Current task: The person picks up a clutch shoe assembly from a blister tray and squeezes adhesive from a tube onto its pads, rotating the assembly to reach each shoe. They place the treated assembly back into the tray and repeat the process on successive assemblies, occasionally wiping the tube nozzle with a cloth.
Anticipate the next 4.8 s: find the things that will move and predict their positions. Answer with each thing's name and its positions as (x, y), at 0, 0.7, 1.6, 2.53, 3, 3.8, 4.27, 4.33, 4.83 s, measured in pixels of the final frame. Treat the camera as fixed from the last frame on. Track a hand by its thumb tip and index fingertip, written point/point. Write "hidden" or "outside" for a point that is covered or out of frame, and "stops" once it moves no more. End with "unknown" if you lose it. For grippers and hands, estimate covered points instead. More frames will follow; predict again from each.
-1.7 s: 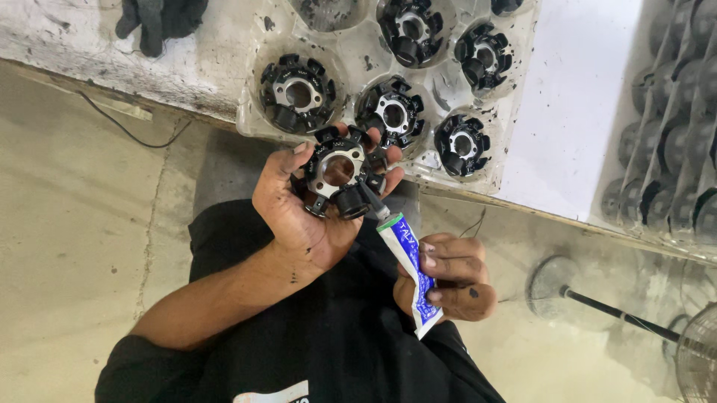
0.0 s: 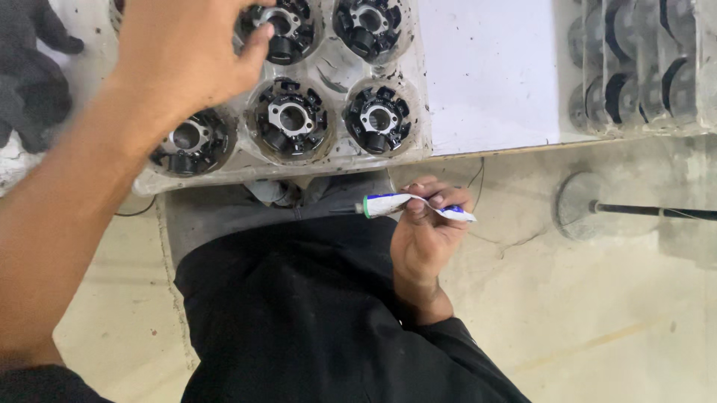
blue and white adhesive tube: (403, 204) (406, 191) (406, 162) (393, 266) (392, 268) (397, 258) (413, 224) (406, 238) (384, 258)
black clutch shoe assembly: (278, 25) (278, 22) (232, 159) (265, 219) (276, 211) (276, 202) stops
right hand: (414, 199)/(435, 199) (441, 177)/(435, 167) (439, 164)/(427, 142) (424, 294)/(430, 278) (416, 284)/(429, 283) (409, 266)/(436, 276) (416, 236)/(443, 229) (410, 249)/(436, 250) (390, 267)/(418, 275)

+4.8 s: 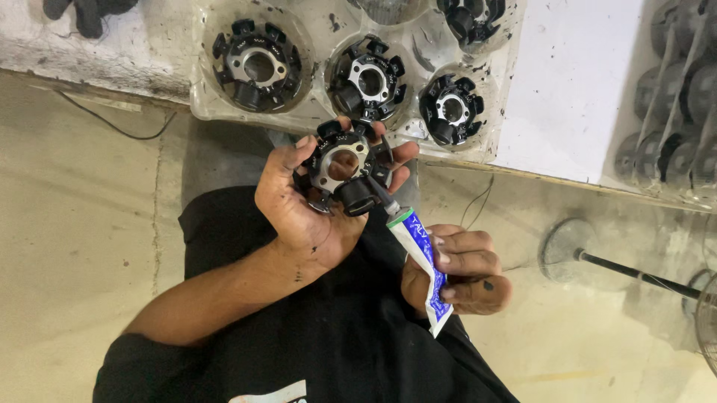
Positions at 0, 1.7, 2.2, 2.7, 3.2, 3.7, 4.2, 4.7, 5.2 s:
blue and white adhesive tube: (422, 255) (448, 196) (376, 183) (348, 157) (295, 146) (280, 151) (271, 158) (256, 173) (250, 201)
dark grey cloth glove: (87, 9) hidden outside (149, 29) (157, 73) (165, 82) (170, 100) (161, 123) (210, 140)
black clutch shoe assembly: (343, 166) outside stops
left hand: (302, 142)/(349, 123) outside (102, 38)/(71, 10) (197, 107)/(182, 96) (206, 137)/(182, 131) (208, 135)/(201, 109) (205, 148)/(184, 121) (178, 170)/(161, 162) (203, 162)/(190, 152)
right hand: (429, 266)/(452, 281) (443, 200)/(475, 218) (365, 188)/(413, 199) (340, 164)/(385, 175) (290, 151)/(333, 157) (279, 156)/(317, 160) (266, 160)/(300, 162) (278, 194)/(282, 173) (259, 227)/(261, 220)

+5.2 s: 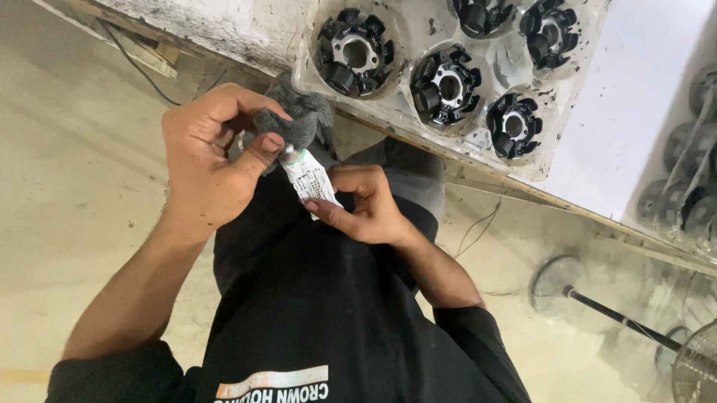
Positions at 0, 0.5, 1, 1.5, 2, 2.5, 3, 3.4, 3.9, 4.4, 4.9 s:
blue and white adhesive tube: (308, 181) (314, 181) (309, 185) (325, 186) (323, 193) (329, 198) (341, 201) (331, 201) (327, 203) (336, 203) (345, 209)
dark grey cloth glove: (296, 116) (305, 130) (297, 135) (307, 139) (313, 144) (321, 150) (343, 159) (337, 158) (331, 159) (340, 161) (349, 160)
left hand: (288, 136)/(280, 124) (300, 163)/(292, 145) (292, 151)/(287, 139) (299, 154)/(297, 143) (303, 152)/(303, 146) (308, 161)/(307, 150) (326, 176)/(322, 160) (313, 171)/(307, 158) (305, 166)/(301, 154) (319, 171)/(313, 160) (333, 173)/(331, 157)
right hand: (313, 207)/(315, 201) (312, 192)/(302, 193) (319, 195)/(305, 200) (328, 191)/(323, 207) (321, 202)/(312, 209) (340, 198)/(319, 209) (336, 217)/(339, 211) (330, 218)/(329, 211) (341, 211)/(328, 220) (343, 211)/(334, 220) (344, 235)/(341, 240)

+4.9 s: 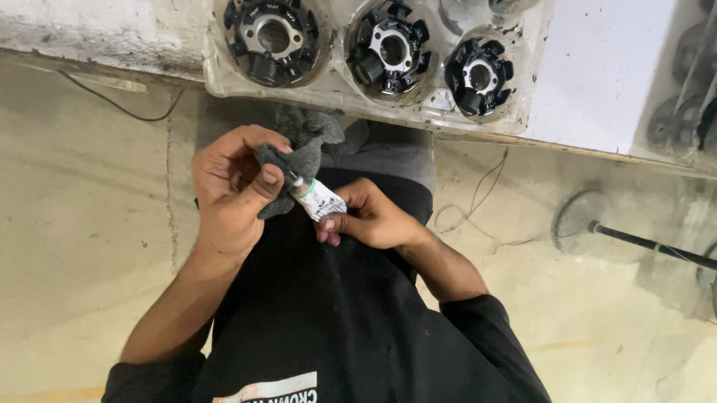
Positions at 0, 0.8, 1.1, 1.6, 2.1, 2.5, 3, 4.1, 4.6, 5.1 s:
blue and white adhesive tube: (319, 199) (317, 205) (335, 182) (380, 155) (371, 172) (370, 170) (397, 147) (493, 180) (479, 183) (519, 205)
dark grey cloth glove: (298, 151) (291, 145) (294, 143) (310, 150) (296, 156) (288, 150) (272, 140) outside stops
black clutch shoe assembly: (510, 3) (510, 3) (510, 3) (510, 3) (510, 3) (510, 3) (510, 3) (510, 3) (510, 3) (431, 23)
left hand: (280, 170)/(280, 151) (265, 147)/(270, 137) (274, 166)/(270, 149) (326, 197)/(308, 179) (299, 190)/(283, 174) (294, 183)/(278, 185) (260, 171)/(259, 180) unknown
right hand: (323, 226)/(321, 231) (339, 216)/(335, 192) (340, 182)/(346, 165) (397, 149)/(389, 137) (371, 172)/(388, 159) (368, 167)/(382, 160) (407, 138)/(403, 125) (502, 181)/(507, 166) (492, 184)/(494, 171) (525, 207)/(533, 200)

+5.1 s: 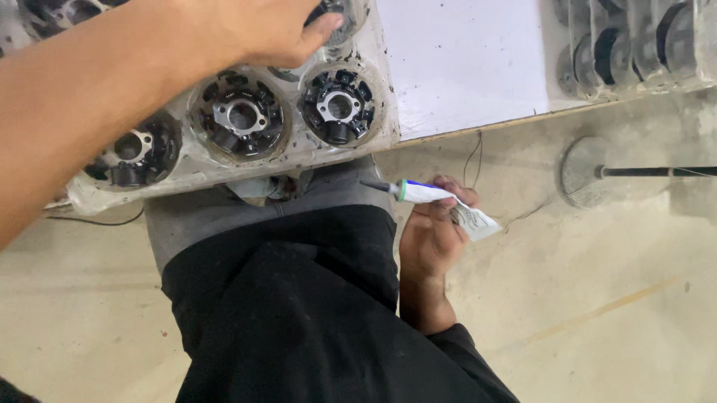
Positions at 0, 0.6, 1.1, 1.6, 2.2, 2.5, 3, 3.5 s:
blue and white adhesive tube: (443, 199) (413, 203) (371, 224) (364, 244) (361, 281) stops
black clutch shoe assembly: (245, 76) (82, 186) (134, 181) (171, 183) (79, 265) (87, 262) (123, 246) (131, 243)
right hand: (448, 200)/(455, 190) (416, 209)/(442, 203) (383, 243)/(401, 227) (370, 265)/(401, 251) (367, 305)/(402, 292) (352, 298)/(391, 286) (348, 295)/(389, 296) (359, 292)/(397, 295)

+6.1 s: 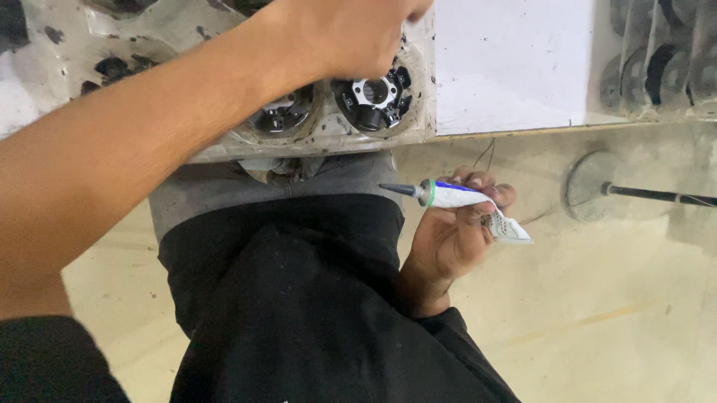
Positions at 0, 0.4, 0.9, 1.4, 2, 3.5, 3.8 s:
blue and white adhesive tube: (468, 199) (482, 197) (443, 172) (401, 161) (392, 157) (370, 247) (372, 247)
black clutch shoe assembly: (374, 92) (387, 102) (229, 162) (192, 181) (171, 202) (211, 201) (208, 199)
right hand: (482, 206)/(493, 195) (495, 207)/(513, 214) (460, 176)/(489, 158) (432, 159)/(438, 146) (438, 149)/(420, 130) (367, 261)/(414, 269) (370, 263)/(416, 271)

